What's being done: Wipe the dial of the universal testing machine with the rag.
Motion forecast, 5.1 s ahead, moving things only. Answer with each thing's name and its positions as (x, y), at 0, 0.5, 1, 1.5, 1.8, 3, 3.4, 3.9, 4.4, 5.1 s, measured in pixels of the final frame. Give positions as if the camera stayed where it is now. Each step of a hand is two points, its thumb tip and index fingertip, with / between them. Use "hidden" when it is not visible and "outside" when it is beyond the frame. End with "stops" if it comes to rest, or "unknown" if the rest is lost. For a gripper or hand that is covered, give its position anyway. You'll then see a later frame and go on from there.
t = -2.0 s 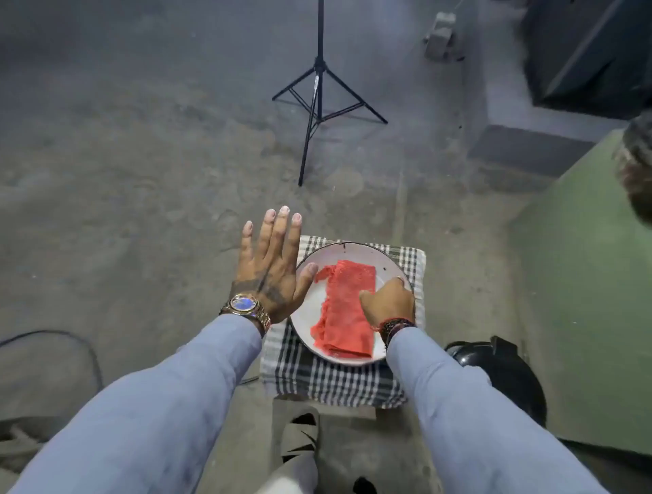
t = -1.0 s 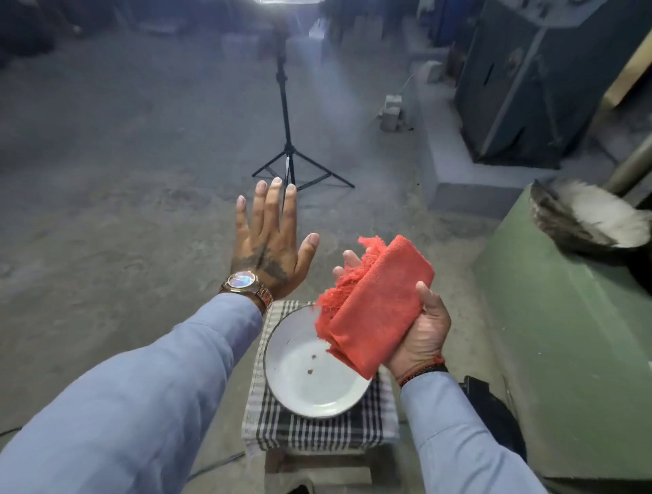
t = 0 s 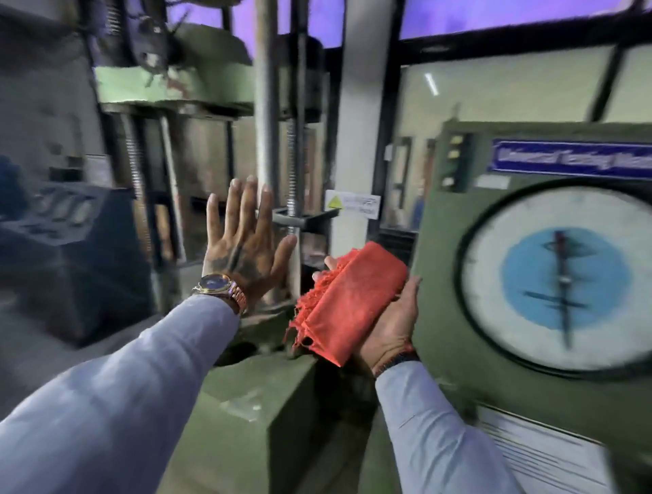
red rag: (349, 303) (639, 301) (645, 219) (571, 216) (649, 236) (618, 223) (609, 211) (598, 210) outside (623, 232)
left hand: (287, 237)/(260, 189) (559, 250)/(535, 210) (547, 240)/(533, 207) (528, 244)/(506, 210) (533, 244)/(508, 208) (532, 245)/(502, 210) (526, 250)/(491, 215) (524, 251)/(487, 218) (543, 247)/(512, 211) (544, 247)/(511, 211)
right hand: (412, 269)/(346, 258) outside/(640, 263) (616, 216)/(639, 210) (547, 212)/(555, 191) (623, 219)/(647, 205) (593, 209)/(612, 194) (585, 202)/(600, 183) (573, 204)/(588, 185) (637, 230)/outside (603, 225)/(620, 209)

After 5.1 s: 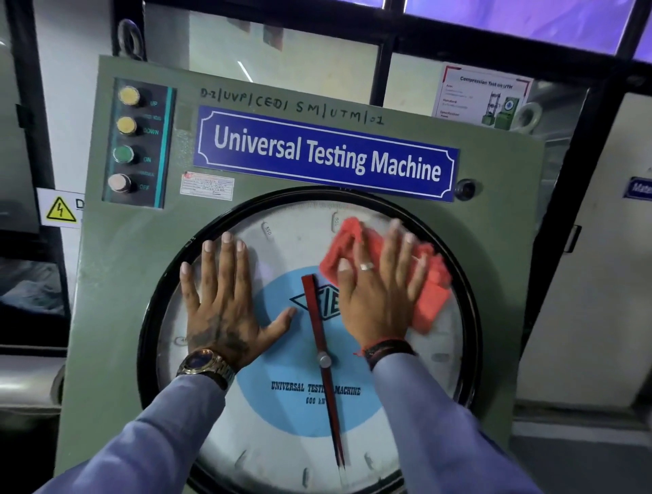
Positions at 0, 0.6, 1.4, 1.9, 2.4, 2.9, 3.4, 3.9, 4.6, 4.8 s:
red rag: (387, 273) (381, 269) (318, 211) (442, 268) (454, 291) (340, 215) (307, 215) (261, 263) (282, 344) (319, 343)
left hand: (290, 305)/(235, 243) (280, 312)/(234, 246) (272, 310)/(228, 253) (328, 276)/(294, 210) (346, 279)/(306, 210) (276, 295)/(221, 228) (248, 308)/(194, 242) (246, 310)/(192, 244) (231, 269)/(201, 214) (239, 270)/(211, 214)
right hand: (364, 262)/(383, 237) (354, 242)/(379, 225) (288, 192)/(299, 178) (425, 231)/(437, 223) (439, 258)/(456, 249) (294, 199)/(299, 171) (245, 210)/(225, 180) (246, 202)/(248, 189) (328, 210)/(322, 225) (364, 226)/(363, 229)

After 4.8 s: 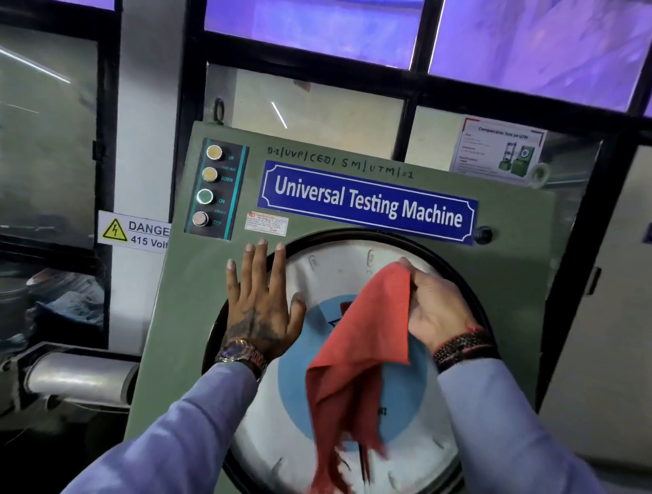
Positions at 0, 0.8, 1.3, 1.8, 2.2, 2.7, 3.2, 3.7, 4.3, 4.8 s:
red rag: (359, 362) (422, 339) (392, 327) (365, 344) (355, 349) (254, 438) (222, 489) outside outside outside
left hand: (294, 296)/(274, 248) (275, 298)/(257, 252) (256, 290)/(244, 247) (224, 305)/(239, 271) (214, 320)/(227, 284) (213, 325)/(223, 288) (208, 339)/(215, 300) (211, 370)/(217, 322) (236, 409)/(259, 360) (281, 450)/(290, 386)
right hand: (398, 265)/(398, 267) (377, 266)/(376, 245) (344, 263)/(346, 246) (327, 270)/(321, 245) (283, 301)/(272, 271) (257, 338)/(243, 304) (234, 407)/(223, 373) (232, 452)/(221, 415) outside/(248, 473) outside

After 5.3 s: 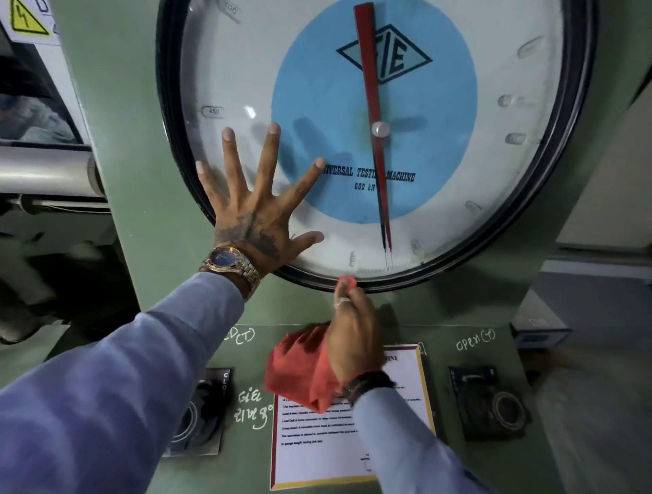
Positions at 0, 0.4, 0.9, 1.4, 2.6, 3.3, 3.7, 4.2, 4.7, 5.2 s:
red rag: (308, 362) (320, 364) (368, 347) (437, 333) (530, 226) (523, 172) (523, 178) (462, 95) (472, 94) (455, 108)
left hand: (319, 237)/(313, 155) (342, 234)/(313, 151) (410, 208)/(409, 117) (413, 195)/(412, 107) (428, 148)/(414, 13) (439, 108)/outside (440, 105)/outside (415, 86)/outside (404, 77)/outside (374, 67)/outside
right hand: (344, 299)/(343, 285) (366, 292)/(366, 278) (423, 301)/(422, 279) (487, 237)/(475, 232) (584, 104)/(569, 87) outside (572, 41)/(574, 8) outside outside outside

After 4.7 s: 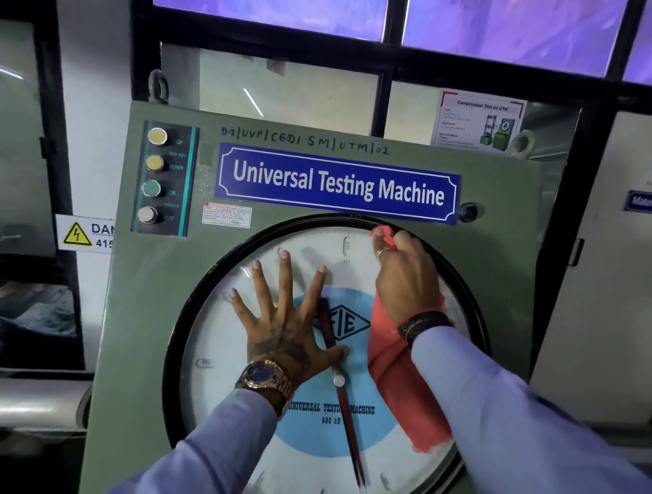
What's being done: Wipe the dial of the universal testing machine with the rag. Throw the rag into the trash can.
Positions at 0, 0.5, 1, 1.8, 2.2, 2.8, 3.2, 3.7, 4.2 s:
red rag: (401, 362) (391, 370) (368, 375) outside hidden hidden hidden hidden hidden
left hand: (350, 348)/(316, 264) (329, 341)/(296, 261) (295, 346)/(276, 272) unknown
right hand: (387, 252)/(380, 230) (399, 262)/(386, 234) (355, 289)/(337, 228) outside unknown

